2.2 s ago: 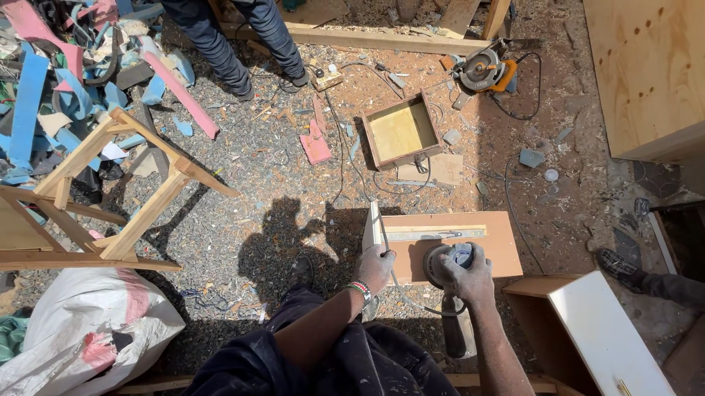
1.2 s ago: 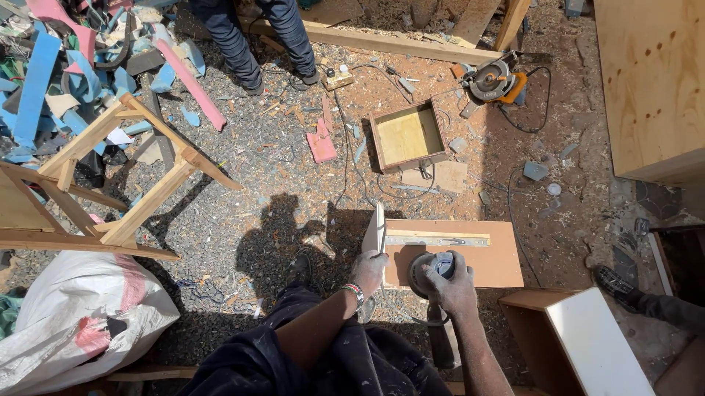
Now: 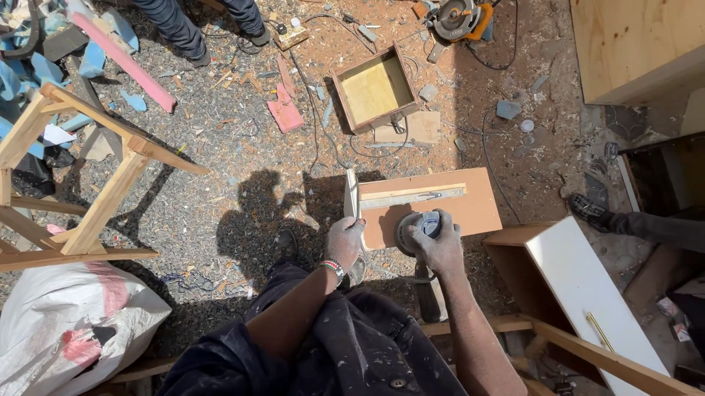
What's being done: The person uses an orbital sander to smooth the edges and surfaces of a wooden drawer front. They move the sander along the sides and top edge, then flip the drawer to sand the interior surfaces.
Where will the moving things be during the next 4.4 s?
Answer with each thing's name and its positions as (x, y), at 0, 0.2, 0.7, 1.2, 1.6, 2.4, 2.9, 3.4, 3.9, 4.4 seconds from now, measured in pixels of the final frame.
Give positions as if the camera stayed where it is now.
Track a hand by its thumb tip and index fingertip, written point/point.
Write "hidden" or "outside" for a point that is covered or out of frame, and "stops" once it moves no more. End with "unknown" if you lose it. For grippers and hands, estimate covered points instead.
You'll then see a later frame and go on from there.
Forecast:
grey and blue orbital sander: (420, 232) (448, 228) (400, 226) (410, 223) (476, 214) (398, 219) (437, 218) (480, 215) (413, 220) (394, 234)
left hand: (363, 221)/(363, 228) (367, 233)/(363, 241) (348, 228)/(350, 222) (371, 224)/(367, 213) (389, 232)/(385, 226) (346, 229)/(344, 226) (384, 233)/(379, 229) (378, 219)/(372, 226) (353, 223)/(349, 238) (342, 214)/(342, 226)
right hand: (407, 230)/(435, 212) (440, 221)/(469, 210) (386, 227)/(409, 206) (392, 227)/(415, 206) (470, 207)/(499, 201) (381, 224)/(403, 203) (421, 222)/(445, 205) (470, 210)/(498, 201) (397, 227)/(419, 205) (387, 250)/(405, 221)

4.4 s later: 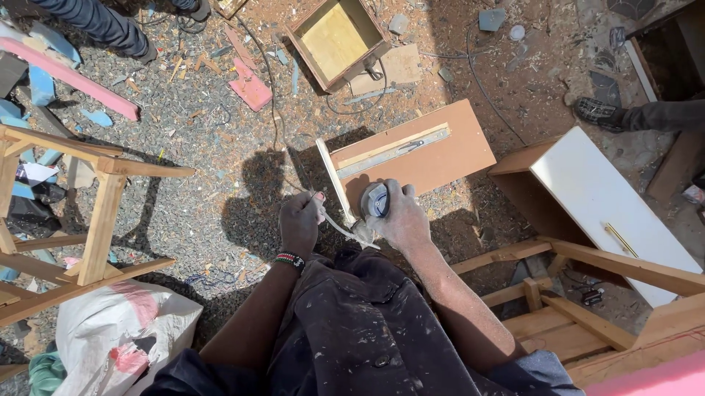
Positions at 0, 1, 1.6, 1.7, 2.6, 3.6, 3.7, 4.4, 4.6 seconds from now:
grey and blue orbital sander: (376, 202) (361, 216) (300, 138) (295, 126) (333, 196) (328, 186) (334, 200) (314, 155) (299, 128)
left hand: (318, 194)/(321, 207) (291, 171)/(297, 169) (247, 141)/(250, 141) (238, 133)/(241, 143) (284, 158)/(289, 157) (281, 149)/(285, 150) (287, 153)/(291, 154) (260, 143)/(261, 140) (240, 134)/(246, 130)
right hand: (371, 221)/(384, 186) (348, 216)/(384, 222) (273, 143)/(314, 138) (265, 128)/(305, 122) (312, 191)/(355, 203) (308, 180)/(344, 196) (315, 192)/(352, 210) (289, 149)/(331, 159) (272, 125)/(310, 128)

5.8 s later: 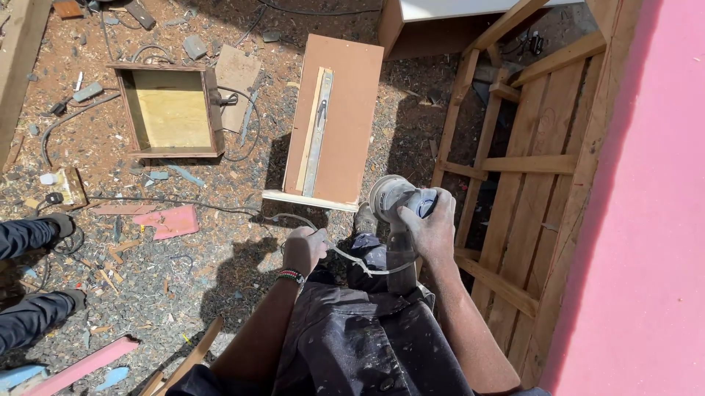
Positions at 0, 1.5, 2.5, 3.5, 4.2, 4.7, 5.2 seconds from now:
grey and blue orbital sander: (403, 204) (403, 64) (389, 100) (373, 164) (370, 108) (359, 120) (355, 137)
left hand: (325, 230)/(324, 238) (335, 222)/(307, 198) (346, 213)/(310, 193) (333, 217)/(312, 194) (329, 215)/(317, 193) (356, 212)/(354, 207) (326, 210)/(326, 205)
right hand: (400, 212)/(429, 194) (415, 81)/(421, 42) (399, 120)/(400, 79) (385, 189)/(372, 150) (375, 125)/(368, 80) (363, 140)/(350, 96) (361, 160)/(352, 117)

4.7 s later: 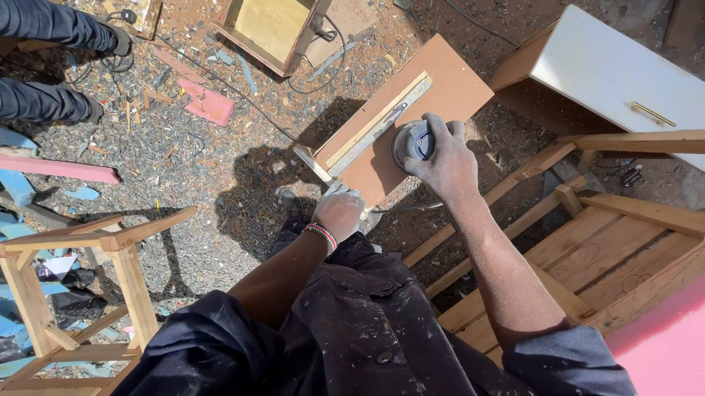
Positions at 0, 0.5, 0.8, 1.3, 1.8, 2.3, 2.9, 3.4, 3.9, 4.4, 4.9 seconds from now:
grey and blue orbital sander: (415, 145) (401, 157) (403, 158) (379, 195) (369, 190) (375, 195) (354, 164) (346, 150) (383, 188) (345, 134) (387, 180)
left hand: (357, 215)/(359, 209) (333, 196)/(337, 191) (324, 183)/(328, 175) (315, 161)/(318, 152) (301, 174)/(316, 156) (321, 192)/(331, 186) (282, 190)/(281, 201) (295, 193)/(288, 202) (307, 210)/(308, 217) (283, 200)/(284, 215) (312, 207)/(314, 216)
right hand: (406, 165)/(423, 118) (391, 181)/(411, 137) (392, 173)/(423, 138) (387, 178)/(411, 166) (374, 165)/(387, 163) (384, 170)/(395, 172) (363, 136)/(373, 144) (351, 120)/(362, 129) (389, 160)/(397, 166) (350, 102)/(356, 114) (393, 153)/(398, 162)

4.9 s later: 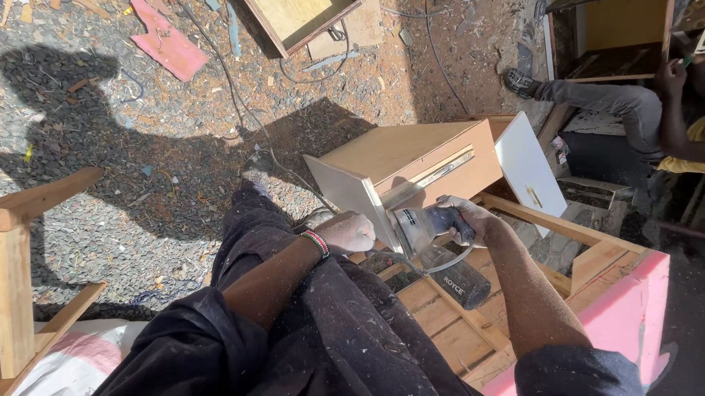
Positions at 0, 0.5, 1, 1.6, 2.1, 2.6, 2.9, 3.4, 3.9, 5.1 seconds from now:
grey and blue orbital sander: (425, 227) (423, 228) (409, 177) (432, 233) (421, 212) (402, 189) (412, 244) (404, 232) (385, 218) (422, 288)
left hand: (371, 242)/(363, 247) (366, 244)/(357, 248) (362, 236)/(360, 236) (368, 240)/(368, 243) (355, 232)/(357, 238) (328, 201)/(326, 207) (342, 234)/(345, 240) (309, 239)/(313, 243) (283, 210)/(279, 211) (374, 226)/(362, 220)
right hand: (439, 207)/(438, 214) (440, 208)/(442, 214) (424, 150)/(423, 163) (441, 212)/(441, 217) (436, 192)/(437, 198) (419, 167)/(421, 173) (427, 229)/(436, 220) (399, 238)/(425, 221) (364, 233)/(391, 212) (409, 296)/(432, 288)

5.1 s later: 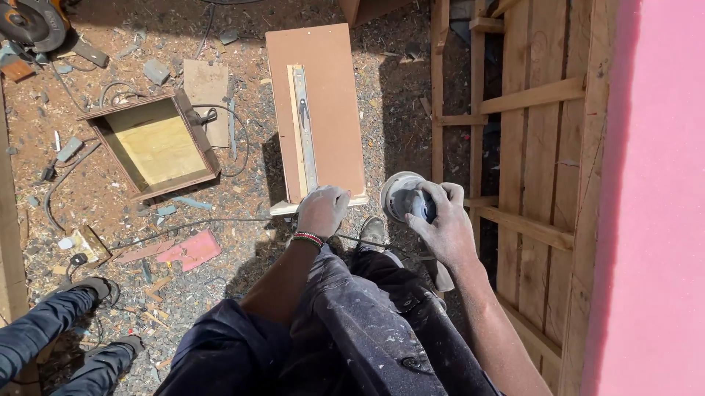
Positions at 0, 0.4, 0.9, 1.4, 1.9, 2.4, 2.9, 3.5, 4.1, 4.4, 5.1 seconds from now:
grey and blue orbital sander: (410, 200) (410, 189) (421, 202) (434, 215) (440, 190) (422, 180) (342, 167) (298, 154) (248, 150) (218, 145) (195, 168)
brown drawer with white front and metal runner: (316, 116) (316, 116) (316, 116) (316, 116) (316, 116) (316, 116) (316, 116) (319, 103) (330, 116) (346, 92) (317, 83)
left hand: (350, 194)/(345, 196) (337, 198)/(333, 200) (353, 208)/(353, 200) (356, 189)/(361, 185) (408, 237)/(386, 231) (410, 164)/(415, 196) (370, 165)/(365, 178) (303, 152)/(310, 158) (256, 149)/(268, 162) (218, 134)/(240, 153) (196, 170)/(208, 171)
right hand: (407, 219)/(419, 187) (405, 208)/(426, 177) (417, 216)/(443, 189) (425, 225)/(465, 206) (430, 206)/(476, 195) (393, 210)/(449, 202) (407, 191)/(421, 170) (341, 158)/(359, 152) (337, 126)/(348, 122) (344, 105)/(359, 108) (284, 89)/(290, 91)

